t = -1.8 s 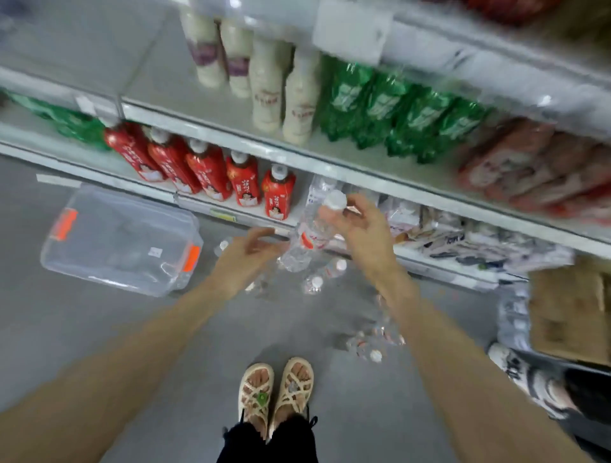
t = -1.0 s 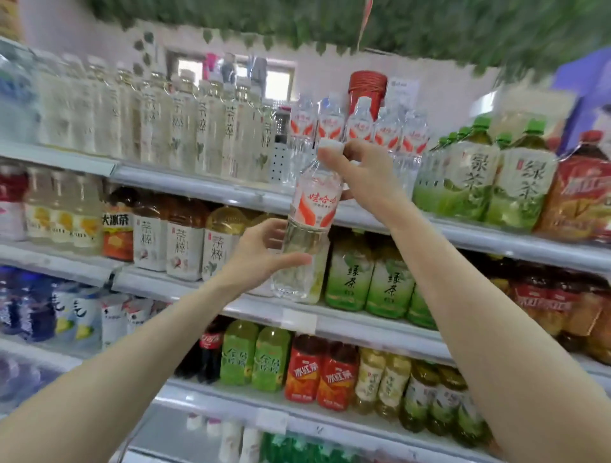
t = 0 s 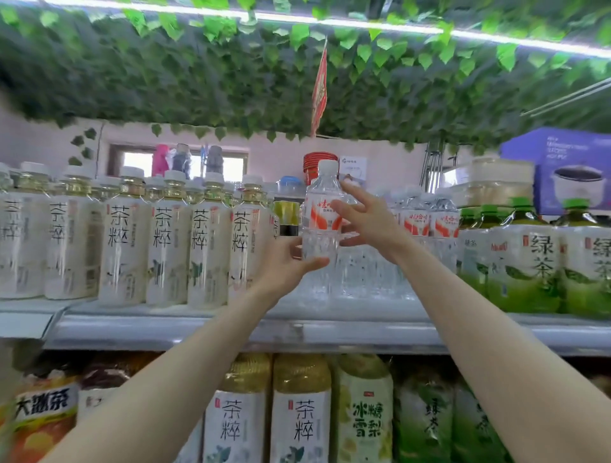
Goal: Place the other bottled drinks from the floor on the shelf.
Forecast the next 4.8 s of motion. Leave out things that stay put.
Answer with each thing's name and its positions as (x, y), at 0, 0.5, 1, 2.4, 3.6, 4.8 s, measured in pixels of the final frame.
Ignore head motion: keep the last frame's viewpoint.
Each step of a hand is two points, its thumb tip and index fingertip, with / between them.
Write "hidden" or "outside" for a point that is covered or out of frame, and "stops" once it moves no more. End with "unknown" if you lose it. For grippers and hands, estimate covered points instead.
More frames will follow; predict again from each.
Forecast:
left hand: (332, 256)/(327, 244) (329, 273)/(317, 251) (324, 279)/(312, 252) outside/(384, 461) outside outside
right hand: (330, 200)/(337, 177) (327, 224)/(335, 201) (329, 246)/(333, 228) outside/(436, 435) outside outside

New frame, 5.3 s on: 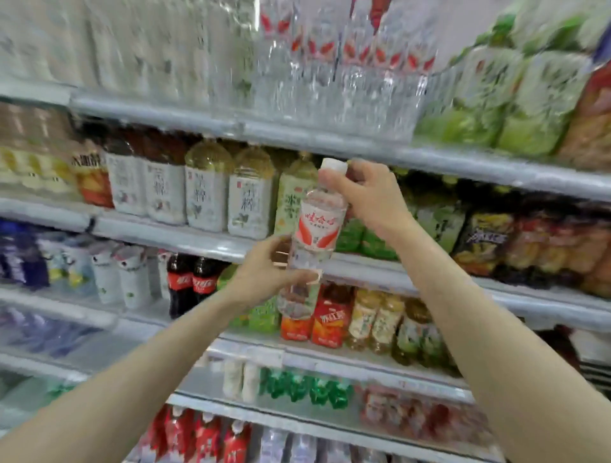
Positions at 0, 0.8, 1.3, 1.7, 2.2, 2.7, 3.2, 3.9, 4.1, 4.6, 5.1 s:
clear water bottle with red label: (314, 239) (317, 22) (314, 45) (312, 54) (313, 56) stops
left hand: (315, 277)/(307, 250) (322, 60)/(312, 37) (315, 67)/(310, 52) (314, 63)/(298, 58) (303, 88)/(295, 79) (304, 93)/(296, 90) (306, 101)/(300, 84) (355, 225)/(348, 201) (361, 296)/(353, 271) outside/(349, 455) outside
right hand: (316, 168)/(336, 192) outside (316, 1)/outside (313, 9)/outside (309, 65)/(329, 38) (312, 69)/(332, 42) (318, 75)/(335, 56) (384, 203)/(387, 191) (389, 277)/(392, 268) outside outside

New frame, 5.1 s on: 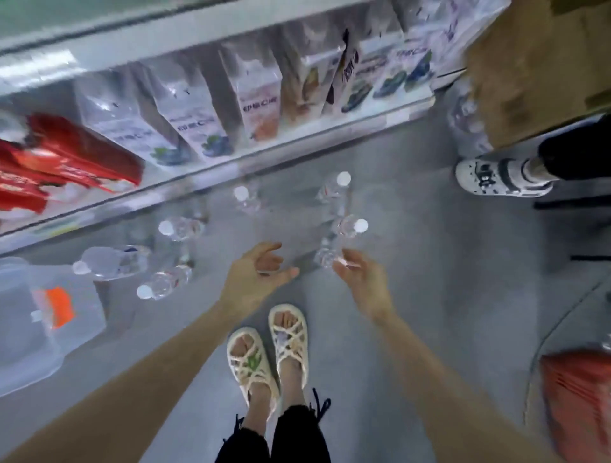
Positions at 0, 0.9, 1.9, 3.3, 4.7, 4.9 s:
right hand: (336, 264)/(337, 255) (326, 252)/(334, 241) unknown

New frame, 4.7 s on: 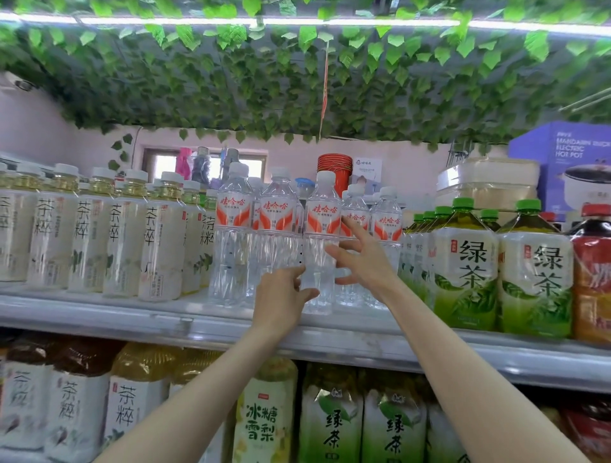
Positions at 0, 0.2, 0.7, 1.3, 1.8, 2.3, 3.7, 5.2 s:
clear water bottle with red label: hidden hidden hidden hidden hidden hidden outside (373, 234)
left hand: (320, 284)/(301, 257) (318, 288)/(303, 262) (360, 364)/(339, 314) outside outside unknown
right hand: (325, 244)/(341, 212) (327, 243)/(345, 214) (379, 304)/(391, 280) outside outside unknown

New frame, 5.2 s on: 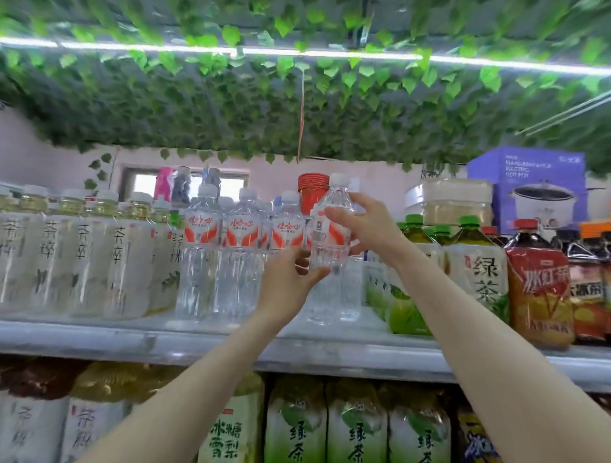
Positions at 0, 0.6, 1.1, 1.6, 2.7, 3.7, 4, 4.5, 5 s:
clear water bottle with red label: (329, 248) (320, 257) (323, 257) (322, 260) (323, 252) stops
left hand: (330, 264)/(313, 253) (311, 269)/(306, 261) (313, 269)/(318, 303) (316, 264)/(312, 277) outside/(384, 453) outside outside outside outside
right hand: (322, 207)/(336, 195) (326, 215)/(332, 212) (347, 245)/(337, 249) (345, 249)/(338, 252) (434, 458)/(424, 440) outside outside outside outside

